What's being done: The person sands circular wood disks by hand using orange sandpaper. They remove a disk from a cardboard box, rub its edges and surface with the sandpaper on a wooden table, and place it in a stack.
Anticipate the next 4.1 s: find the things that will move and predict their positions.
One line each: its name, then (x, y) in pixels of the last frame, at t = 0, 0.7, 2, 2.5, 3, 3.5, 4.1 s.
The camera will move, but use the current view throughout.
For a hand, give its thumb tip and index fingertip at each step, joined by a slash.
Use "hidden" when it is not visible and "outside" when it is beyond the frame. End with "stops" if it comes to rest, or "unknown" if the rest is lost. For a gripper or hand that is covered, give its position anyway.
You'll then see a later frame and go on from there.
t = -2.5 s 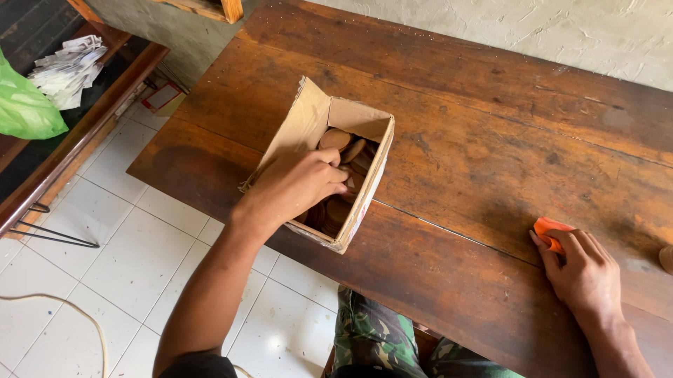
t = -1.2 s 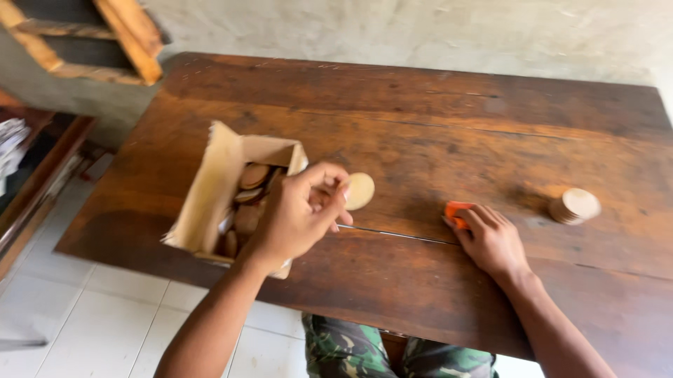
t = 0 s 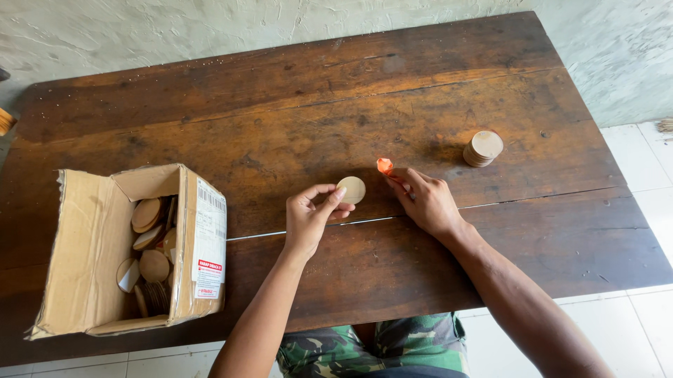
orange sandpaper: (387, 169) (379, 178) (362, 188) (368, 180) (356, 197) (371, 178) (367, 179)
right hand: (392, 185)/(389, 174) (385, 189)/(375, 183) (368, 209)/(347, 197) (373, 203)/(355, 187) (363, 218)/(344, 208) (373, 201)/(354, 184) (372, 203)/(353, 186)

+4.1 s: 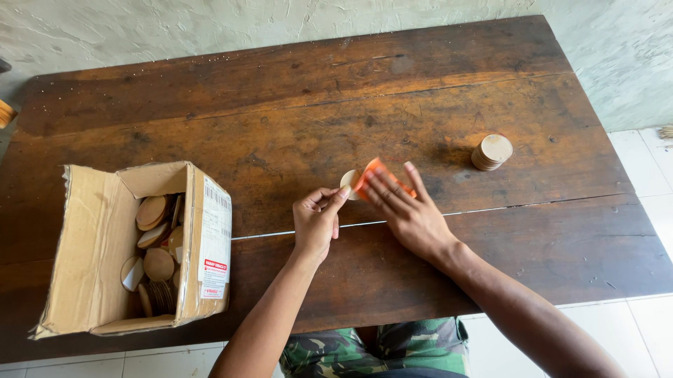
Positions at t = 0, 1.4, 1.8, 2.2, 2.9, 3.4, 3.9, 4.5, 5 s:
orange sandpaper: (376, 180) (375, 183) (367, 193) (370, 191) (379, 180) (364, 201) (382, 178) (379, 181) (362, 206)
right hand: (381, 204)/(362, 186) (379, 208)/(362, 194) (376, 213)/(356, 200) (375, 214)/(359, 202) (380, 204)/(363, 186) (369, 221)/(354, 211) (383, 202)/(366, 185) (379, 204)/(362, 187) (367, 227)/(352, 218)

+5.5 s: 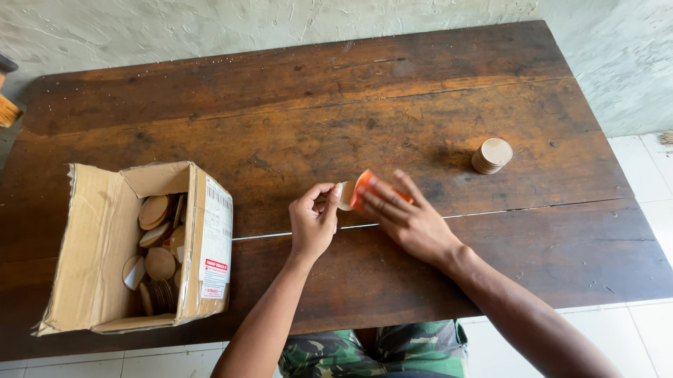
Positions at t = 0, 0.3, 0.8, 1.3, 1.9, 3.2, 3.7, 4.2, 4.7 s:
round wooden disk: (346, 195) (346, 195) (346, 197) (346, 193) (346, 194) (349, 195) (346, 207) (352, 208) (346, 201)
orange sandpaper: (371, 191) (373, 190) (372, 192) (362, 209) (365, 202) (361, 212) (366, 201) (375, 188) (363, 208)
left hand: (335, 191)/(341, 192) (336, 190)/(341, 192) (335, 191)/(339, 193) (335, 190)/(339, 192) (336, 191)/(341, 193) (340, 191)/(346, 195) (340, 196)/(348, 201) stops
right hand: (376, 216)/(362, 206) (377, 213)/(362, 201) (376, 213)/(361, 203) (369, 230)/(354, 222) (371, 225)/(354, 216) (370, 232)/(352, 224) (371, 224)/(358, 217) (376, 213)/(361, 198) (371, 230)/(354, 221)

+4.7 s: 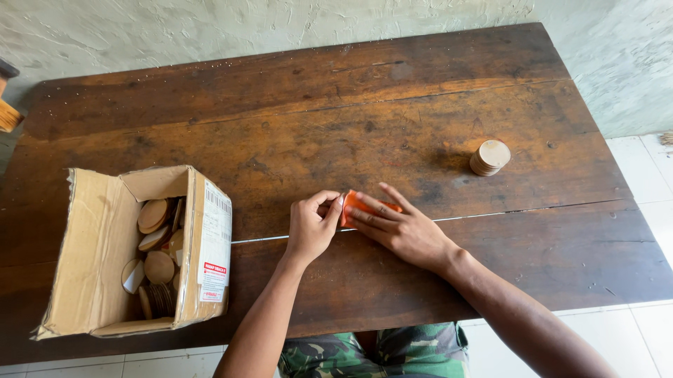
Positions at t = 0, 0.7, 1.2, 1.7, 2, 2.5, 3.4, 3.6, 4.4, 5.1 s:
round wooden disk: (345, 203) (350, 210) hidden hidden hidden (351, 202) (351, 195) (346, 192) stops
orange sandpaper: (362, 209) (371, 194) (365, 203) (362, 205) (363, 205) (373, 188) (377, 185) (366, 199) stops
left hand: (342, 199)/(348, 204) (342, 197)/(347, 204) (342, 199)/(347, 203) (344, 196)/(348, 199) (344, 198)/(350, 200) (343, 195)/(347, 196) (341, 192)/(345, 193) stops
right hand: (369, 232)/(353, 222) (375, 218)/(360, 207) (373, 225)/(357, 215) (370, 228)/(352, 218) (371, 226)/(353, 217) (375, 212)/(359, 201) (380, 209)/(362, 193) (372, 223)/(356, 210) (371, 230)/(350, 216) (369, 225)/(351, 213)

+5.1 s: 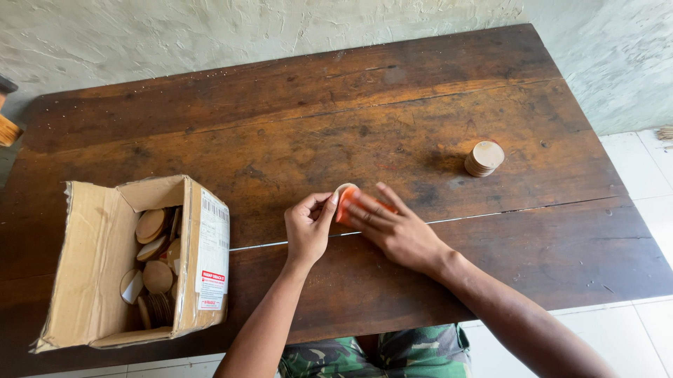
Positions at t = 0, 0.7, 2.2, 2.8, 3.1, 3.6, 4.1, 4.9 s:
orange sandpaper: (356, 207) (369, 191) (368, 192) (363, 197) (361, 199) (355, 213) (368, 192) (366, 194)
right hand: (365, 230)/(346, 218) (373, 215)/(356, 198) (374, 217)/(357, 203) (369, 223)/(353, 209) (366, 224)/(350, 210) (363, 234)/(346, 224) (373, 218)/(355, 202) (372, 219)/(354, 204)

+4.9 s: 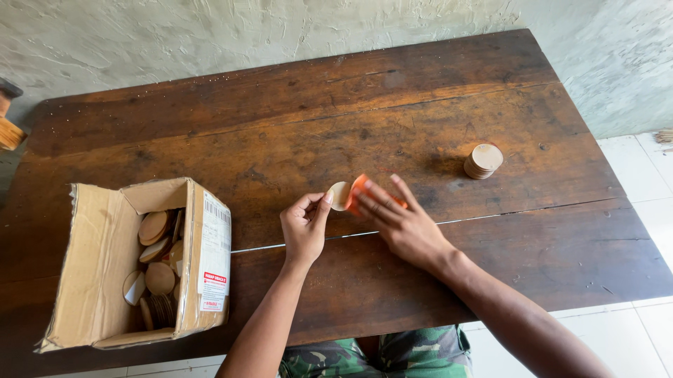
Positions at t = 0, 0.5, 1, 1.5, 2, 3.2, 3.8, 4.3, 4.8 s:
round wooden disk: (341, 196) (340, 195) (365, 213) (418, 182) (502, 149) (484, 157) (484, 157) hidden hidden
orange sandpaper: (366, 195) (375, 198) (384, 201) (384, 201) (384, 201) (384, 201) (376, 199) (384, 187) (386, 186)
left hand: (329, 195)/(333, 195) (329, 192)/(332, 191) (357, 210)/(358, 210) (340, 199)/(345, 203) (340, 197)/(344, 207) (338, 196)/(342, 202) (346, 215)/(347, 207) (159, 293)/(166, 278) (131, 294)/(146, 301)
right hand: (373, 220)/(354, 205) (368, 231)/(365, 205) (360, 231)/(364, 195) (404, 193)/(417, 164) (483, 153)/(509, 133) (452, 165)/(481, 134) (377, 217)/(373, 202) (373, 201)/(381, 194) (371, 200)/(378, 193)

